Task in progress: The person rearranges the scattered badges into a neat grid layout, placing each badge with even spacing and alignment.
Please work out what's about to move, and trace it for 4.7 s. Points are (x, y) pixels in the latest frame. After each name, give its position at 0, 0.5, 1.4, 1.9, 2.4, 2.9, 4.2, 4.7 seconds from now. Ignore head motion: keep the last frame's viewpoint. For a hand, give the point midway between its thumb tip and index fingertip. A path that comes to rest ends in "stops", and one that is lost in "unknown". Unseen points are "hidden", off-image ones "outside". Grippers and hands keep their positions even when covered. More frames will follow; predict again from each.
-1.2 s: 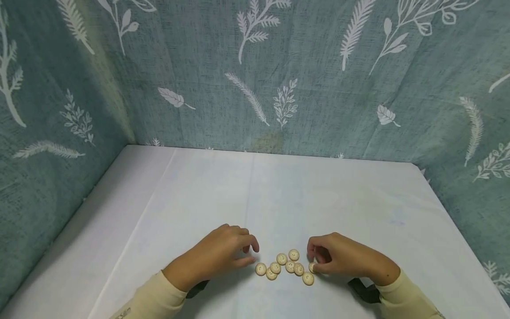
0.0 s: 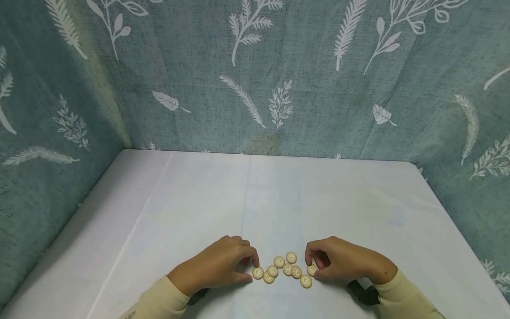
round cream button badge: (258, 273) (257, 272) (260, 270) (257, 259) (259, 244) (261, 229) (257, 222) (258, 221)
left hand: (247, 273) (249, 272) (252, 270) (250, 259) (252, 244) (254, 230) (251, 223) (252, 221)

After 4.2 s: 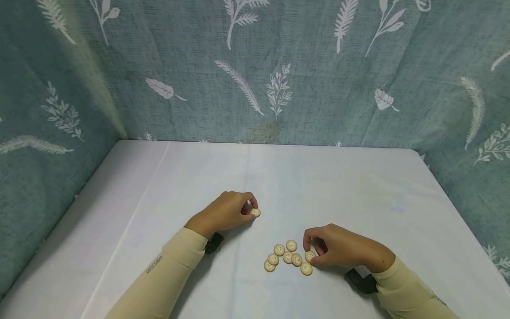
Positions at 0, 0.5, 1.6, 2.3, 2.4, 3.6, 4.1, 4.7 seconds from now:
left hand: (249, 213) (250, 212) (253, 210) (261, 223) (262, 226) (266, 261) stops

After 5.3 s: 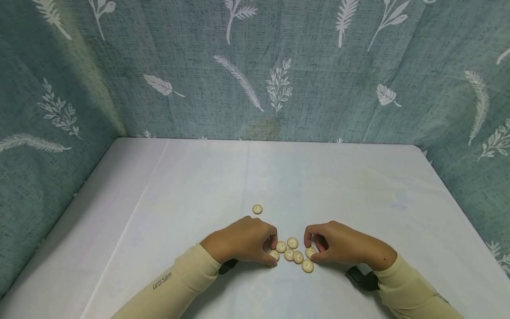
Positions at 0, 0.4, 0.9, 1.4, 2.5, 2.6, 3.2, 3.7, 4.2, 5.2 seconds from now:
round cream button badge: (274, 255) (273, 255) (274, 251) (274, 248) (259, 225) (258, 223) (251, 214) (247, 210) stops
left hand: (266, 257) (266, 255) (265, 250) (265, 248) (252, 224) (251, 223) (244, 215) (241, 211) stops

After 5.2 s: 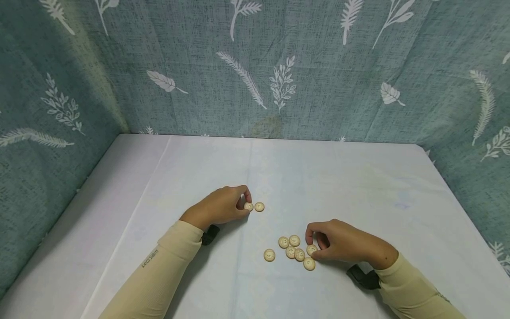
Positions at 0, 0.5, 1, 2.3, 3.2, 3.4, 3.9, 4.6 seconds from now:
left hand: (242, 207) (244, 209) (254, 217) (261, 251) (262, 253) stops

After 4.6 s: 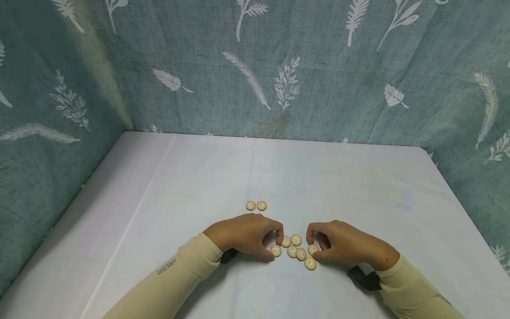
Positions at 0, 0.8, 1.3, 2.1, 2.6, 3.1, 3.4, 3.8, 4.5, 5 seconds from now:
round cream button badge: (276, 251) (276, 252) (276, 251) (277, 251) (276, 251) (276, 252) (276, 250) (277, 244) (274, 216) (269, 206)
left hand: (267, 250) (268, 250) (267, 250) (268, 250) (268, 252) (267, 251) (268, 250) (269, 244) (266, 216) (263, 205)

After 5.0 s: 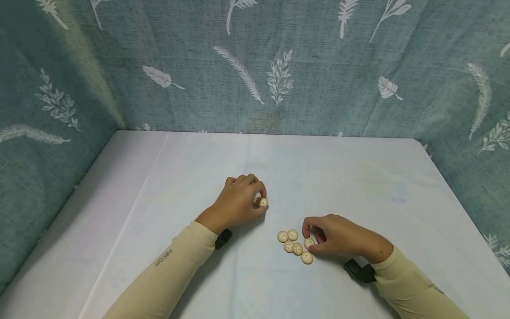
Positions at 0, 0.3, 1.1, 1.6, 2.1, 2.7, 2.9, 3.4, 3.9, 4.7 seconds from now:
left hand: (258, 202) (260, 200) (261, 202) (262, 202) (263, 203) (266, 202) (270, 209) (275, 228) (276, 232) (277, 236)

